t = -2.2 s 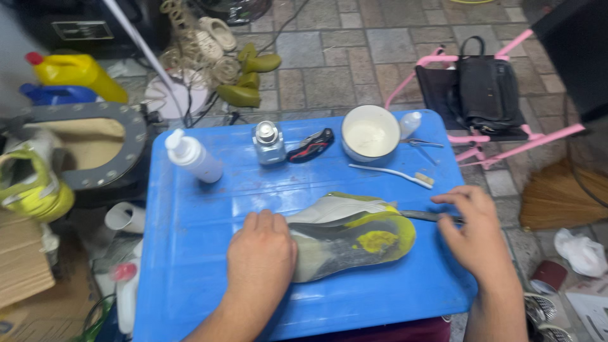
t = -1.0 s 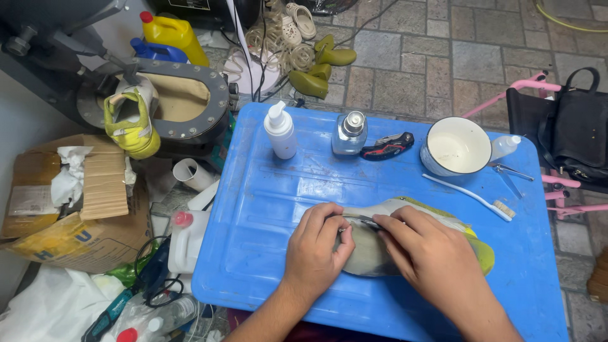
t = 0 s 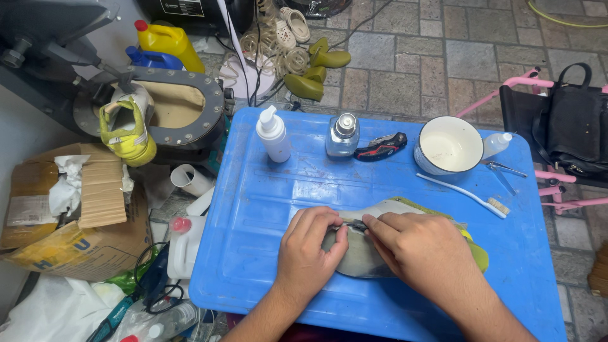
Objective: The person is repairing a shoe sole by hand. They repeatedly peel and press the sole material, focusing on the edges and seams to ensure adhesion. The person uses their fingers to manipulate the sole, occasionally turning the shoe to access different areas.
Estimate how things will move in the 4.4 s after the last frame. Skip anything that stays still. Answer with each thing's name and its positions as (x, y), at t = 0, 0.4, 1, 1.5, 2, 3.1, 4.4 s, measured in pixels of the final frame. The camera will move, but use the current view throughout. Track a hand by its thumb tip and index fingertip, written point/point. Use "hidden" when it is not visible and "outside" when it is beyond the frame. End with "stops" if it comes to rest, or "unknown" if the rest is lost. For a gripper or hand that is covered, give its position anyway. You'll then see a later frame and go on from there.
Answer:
grey and yellow sneaker with worn sole: (394, 239) (397, 240) (391, 239) (403, 240) (405, 243) (401, 227) (397, 234)
red and grey utility knife: (366, 227) (366, 227) (431, 225) (473, 225) (496, 248) stops
left hand: (344, 229)/(338, 222) (345, 230)/(341, 224) (346, 228)/(343, 217) (343, 221)/(340, 217) (352, 235)/(347, 226) (352, 227)/(348, 207) (360, 229)/(356, 218)
right hand: (374, 240)/(367, 220) (374, 238)/(369, 223) (418, 216)/(415, 200) (476, 228)/(477, 219) (388, 255)/(403, 220) (369, 221)/(373, 210) (369, 222)/(374, 218)

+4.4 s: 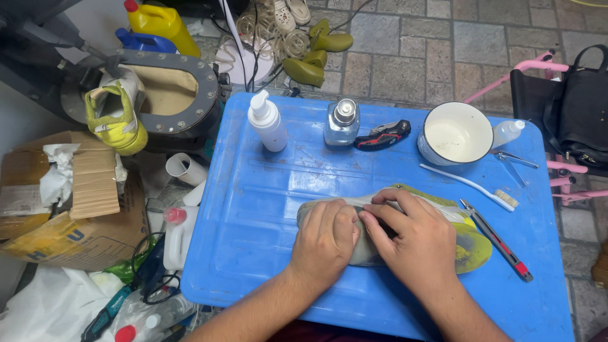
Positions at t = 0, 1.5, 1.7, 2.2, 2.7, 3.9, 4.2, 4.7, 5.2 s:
left hand: (357, 224)/(352, 213) (344, 221)/(344, 212) (345, 228)/(343, 219) (344, 224)/(342, 217) (336, 227)/(336, 226) (319, 239)/(318, 234) (302, 241)/(303, 237) (335, 217)/(321, 244) (325, 224)/(319, 246)
right hand: (366, 216)/(371, 212) (362, 220)/(368, 215) (361, 221)/(366, 215) (363, 220)/(367, 213) (363, 219)/(367, 212) (352, 220)/(359, 203) stops

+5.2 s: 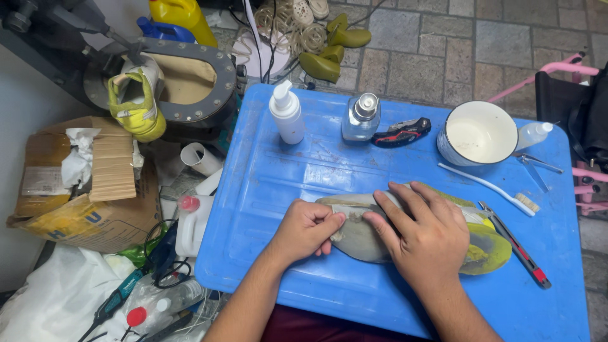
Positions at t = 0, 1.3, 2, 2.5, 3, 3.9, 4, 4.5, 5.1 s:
grey and yellow sneaker with worn sole: (410, 229) (422, 246) (376, 277) (375, 274) (377, 274) (376, 272) (378, 274) stops
left hand: (342, 216)/(334, 238) (364, 208)/(347, 201) (409, 213)/(406, 201) (405, 217)/(397, 204) (406, 209)/(400, 206) (406, 197)/(396, 198) (413, 207)/(407, 197) (405, 200)/(397, 199) (402, 195)/(394, 197)
right hand: (370, 215)/(381, 195) (425, 265)/(429, 204) (417, 200)/(394, 186) (412, 207)/(396, 192) (413, 210)/(404, 195) (414, 211)/(405, 195) (415, 210)/(406, 195) (413, 210)/(409, 199) (412, 210)/(408, 199)

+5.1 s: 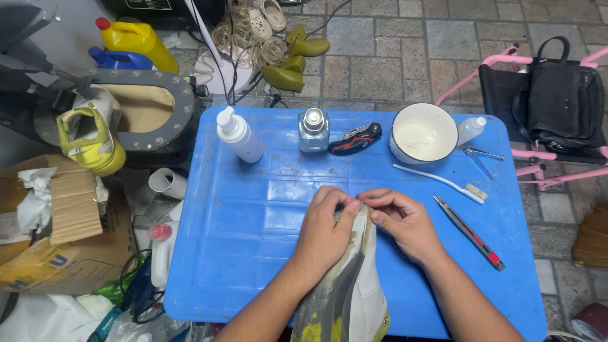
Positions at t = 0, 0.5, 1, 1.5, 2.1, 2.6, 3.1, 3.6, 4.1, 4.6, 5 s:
grey and yellow sneaker with worn sole: (346, 285) (342, 282) (347, 285) (348, 285) (349, 285) (347, 285) (349, 284) (348, 284) (347, 283) (351, 286) (365, 281)
left hand: (356, 203)/(351, 205) (359, 215)/(357, 210) (355, 204)/(352, 206) (363, 217)/(361, 205) (363, 212)/(358, 210) (365, 214)/(360, 208) (363, 209)/(354, 209) (358, 201)/(363, 201) (364, 213)/(362, 211) (358, 207)/(351, 210) (344, 199)/(340, 201)

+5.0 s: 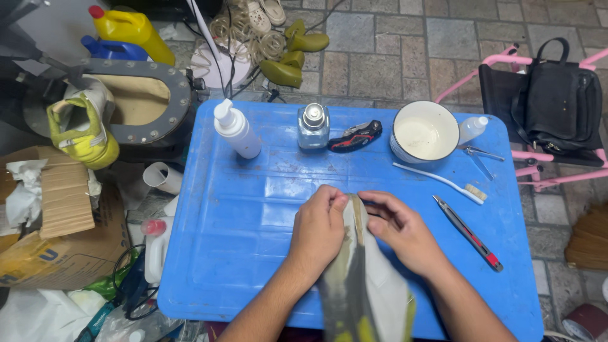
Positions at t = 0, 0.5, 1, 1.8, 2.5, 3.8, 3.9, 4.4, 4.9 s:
grey and yellow sneaker with worn sole: (364, 277) (375, 266) (380, 212) (390, 213) (393, 211) (385, 211) (386, 211) (384, 208) (379, 209)
red and grey utility knife: (467, 233) (467, 233) (479, 225) (495, 215) (420, 268) (480, 260) stops
left hand: (343, 195)/(339, 197) (318, 200)/(318, 202) (299, 211)/(294, 209) (336, 227)/(332, 201) (331, 217)/(335, 201) (324, 216)/(325, 207) (329, 216)/(326, 207) (337, 212)/(333, 201) (326, 212)/(327, 198)
right hand: (369, 222)/(360, 195) (379, 324)/(398, 243) (424, 217)/(425, 182) (484, 211)/(493, 207) (404, 278)/(402, 259) (411, 194)/(412, 185) (412, 194)/(413, 186) (414, 190)/(413, 189) (416, 193)/(416, 191)

